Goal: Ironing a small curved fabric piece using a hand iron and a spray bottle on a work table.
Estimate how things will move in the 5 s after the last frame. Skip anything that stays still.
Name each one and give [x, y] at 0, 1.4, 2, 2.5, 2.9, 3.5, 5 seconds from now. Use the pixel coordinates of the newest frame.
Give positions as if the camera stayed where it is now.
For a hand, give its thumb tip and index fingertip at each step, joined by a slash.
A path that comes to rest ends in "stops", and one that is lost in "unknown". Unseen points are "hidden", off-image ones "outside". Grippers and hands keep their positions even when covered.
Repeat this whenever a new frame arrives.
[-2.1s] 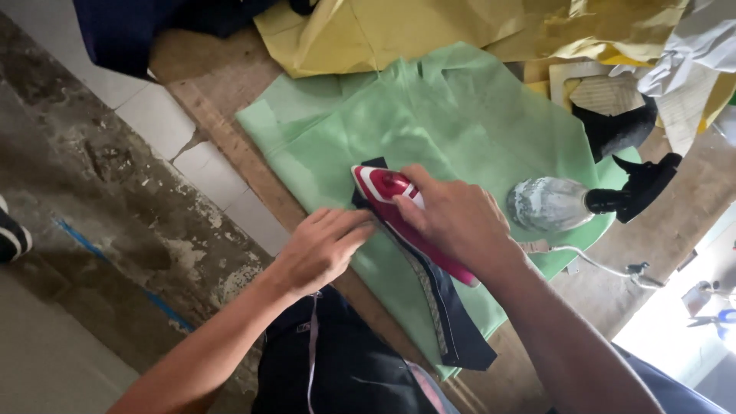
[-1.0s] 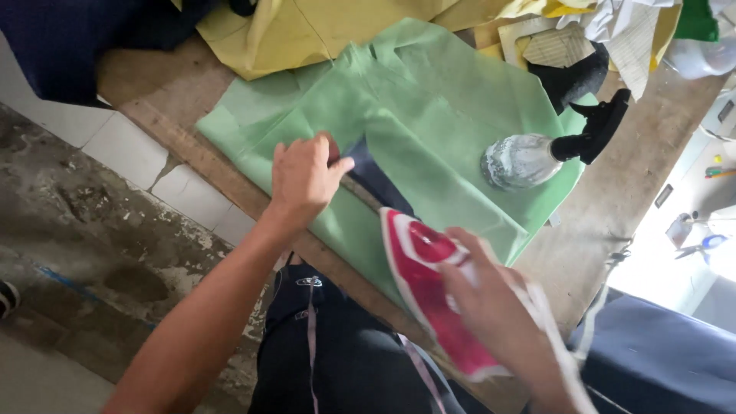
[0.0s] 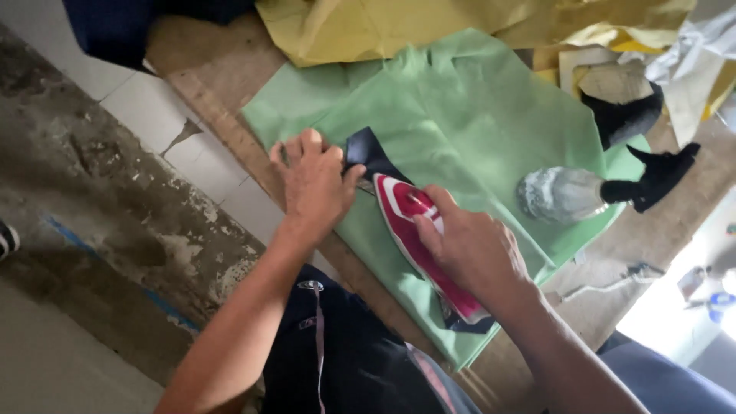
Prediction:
pink and white iron: [428, 244] [424, 250] [448, 310] [467, 332] [450, 294] [451, 299] [455, 386]
curved navy fabric collar piece: [375, 167] [386, 232] [423, 214] [430, 224] [416, 203] [414, 204] [425, 240]
left hand: [361, 173]/[337, 169] [403, 165]/[405, 125] [417, 207]/[407, 153] [410, 268]/[434, 217] [414, 268]/[419, 209] [407, 207]/[389, 178] [391, 205]/[375, 200]
right hand: [416, 217]/[422, 195] [404, 203]/[418, 186] [460, 279]/[470, 260] [474, 314]/[481, 288] [458, 266]/[471, 245] [461, 269]/[467, 246] [483, 361]/[484, 341]

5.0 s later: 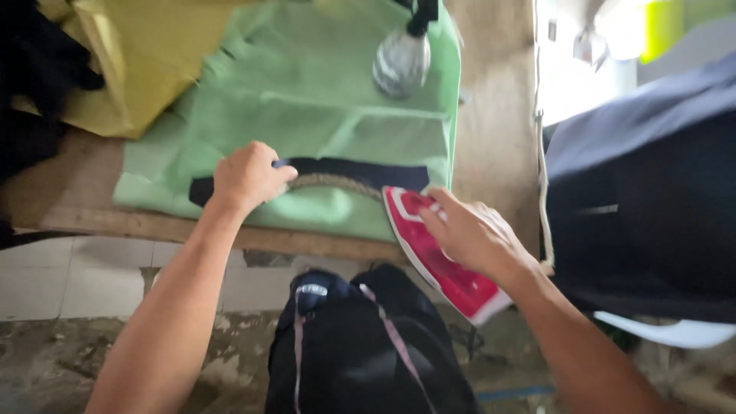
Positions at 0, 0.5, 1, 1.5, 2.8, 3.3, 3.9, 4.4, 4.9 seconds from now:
pink and white iron: [442, 251] [432, 154] [437, 148] [437, 148] [409, 190] [359, 180] [347, 182] [354, 180] [385, 193]
curved navy fabric collar piece: [327, 174] [259, 191] [302, 195] [317, 181] [317, 181] [287, 159] [284, 159] [287, 158] [302, 169]
left hand: [290, 174]/[279, 182] [298, 204]/[279, 211] [322, 226]/[313, 219] [315, 172]/[291, 148] [288, 157]/[239, 113] [269, 118]/[263, 123] [287, 148]/[268, 118] [279, 163]/[271, 116] [276, 162]/[270, 116]
right hand: [423, 209]/[425, 200] [395, 121]/[404, 110] [390, 176]/[386, 165] [396, 217]/[394, 186] [388, 170]/[382, 155] [333, 176]/[339, 157] [319, 165]/[326, 147] [324, 174]/[325, 153] [357, 204]/[352, 173]

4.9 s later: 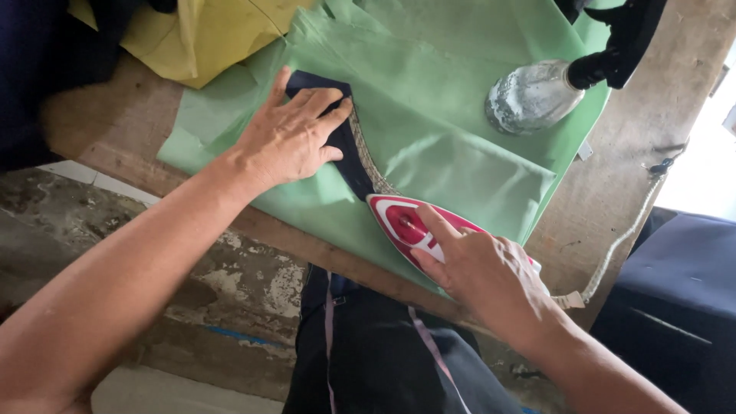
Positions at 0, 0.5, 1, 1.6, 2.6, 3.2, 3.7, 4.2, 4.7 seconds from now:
pink and white iron: [446, 244] [471, 265] [425, 229] [434, 234] [462, 269] [479, 260] [554, 240] [537, 218] [537, 218]
curved navy fabric collar piece: [366, 184] [371, 193] [359, 183] [364, 187] [372, 192] [385, 207] [380, 197] [381, 205] [374, 199]
left hand: [339, 156]/[349, 101] [338, 154]/[348, 99] [340, 154]/[347, 101] [337, 157]/[348, 101] [339, 151]/[347, 94] [390, 193]/[352, 133] [431, 279]/[437, 216] [359, 150]/[360, 129] [384, 191]/[348, 111]
right hand: [415, 258]/[421, 215] [445, 279]/[444, 234] [404, 216]/[413, 193] [416, 239]/[421, 199] [447, 265]/[462, 238] [469, 264]/[472, 220] [549, 222]/[550, 185] [430, 249]/[445, 213] [374, 281]/[413, 218]

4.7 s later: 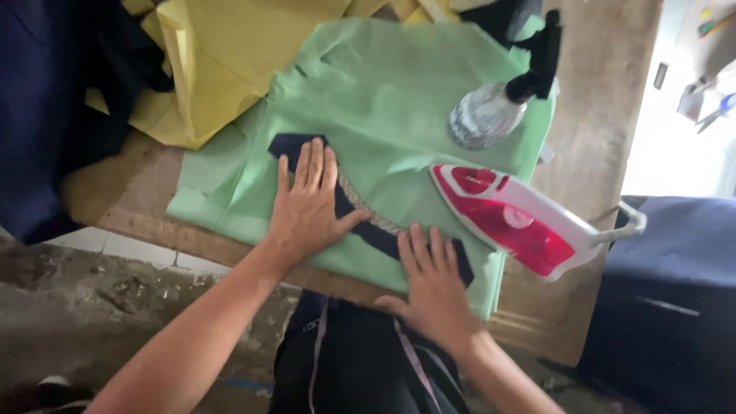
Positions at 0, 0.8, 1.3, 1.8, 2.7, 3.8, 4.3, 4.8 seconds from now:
curved navy fabric collar piece: [363, 223] [365, 226] [378, 210] [373, 206] [372, 212] stops
clear spray bottle with black trigger: [497, 108] [497, 108] [497, 108] [497, 108] [497, 108] [497, 108] [497, 108] [482, 241]
left hand: [371, 214]/[329, 149] [324, 198]/[339, 171] [308, 204]/[323, 185] [350, 267]/[344, 203] [351, 268]/[341, 205] [356, 264]/[327, 207] [362, 339]/[359, 293] [447, 334]/[407, 197]
right hand: [375, 299]/[402, 235] [424, 268]/[438, 237] [427, 279]/[444, 245] [355, 279]/[406, 230] [363, 291]/[407, 232] [366, 305]/[400, 229] [481, 121]/[512, 84] [483, 249]/[513, 258]

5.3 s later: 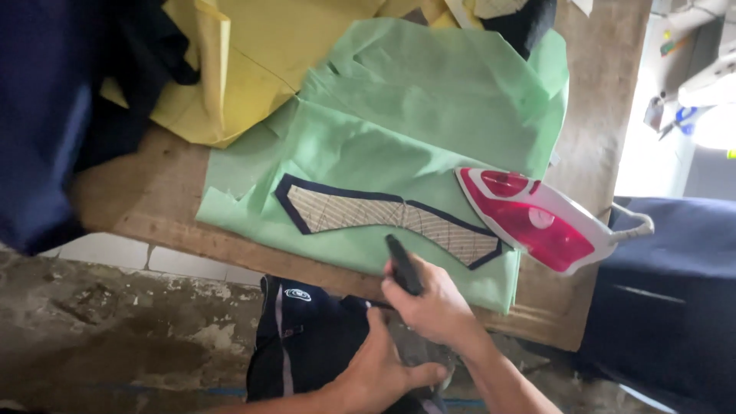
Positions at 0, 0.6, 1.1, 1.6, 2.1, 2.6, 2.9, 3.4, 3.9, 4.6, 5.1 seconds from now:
pink and white iron: [536, 220] [536, 220] [536, 220] [536, 220] [536, 220] [536, 220] [536, 220] [536, 220] [536, 220] [483, 234] [433, 227]
curved navy fabric collar piece: [398, 212] [398, 212] [398, 212] [398, 212] [398, 212] [398, 212] [397, 210] [397, 210] [399, 209] [385, 205] [365, 210]
clear spray bottle with black trigger: [420, 328] [425, 334] [469, 358] [439, 337] [451, 90] [444, 89] stops
left hand: [444, 369]/[399, 320] [448, 376]/[412, 327] [487, 396]/[444, 344] [462, 376]/[426, 320] [454, 132]/[430, 75] [381, 269]/[383, 211] [391, 270]/[378, 207] [420, 257]/[369, 211] [445, 255]/[366, 216] [442, 252]/[363, 217] [440, 251]/[355, 217]
right hand: [388, 282]/[388, 281] [402, 277]/[403, 276] [455, 293]/[455, 299] [404, 280]/[412, 282] [457, 215]/[456, 193] [411, 287]/[412, 220] [397, 287]/[412, 214] [429, 298]/[428, 211] [501, 281]/[461, 210] [471, 218]/[455, 181] [414, 221]/[395, 188]

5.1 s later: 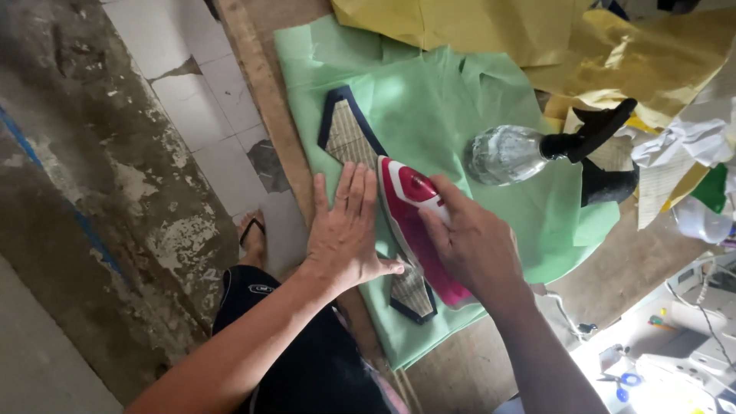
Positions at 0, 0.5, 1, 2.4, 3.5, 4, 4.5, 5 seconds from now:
pink and white iron: [428, 232] [426, 233] [423, 235] [425, 264] [421, 288] [417, 295] [411, 310] [407, 325]
curved navy fabric collar piece: [377, 184] [376, 191] [371, 175] [382, 181] [401, 201] stops
left hand: [399, 271]/[372, 173] [398, 276]/[376, 175] [346, 141]/[319, 133] [335, 144]/[314, 142] [352, 157]/[351, 159] [351, 161]/[341, 162] stops
right hand: [420, 212]/[428, 178] [421, 215]/[425, 177] [414, 212]/[424, 181] [430, 231]/[442, 214] [438, 249]/[458, 237] [432, 256]/[456, 247] [437, 273]/[458, 266] [432, 291]/[452, 286]

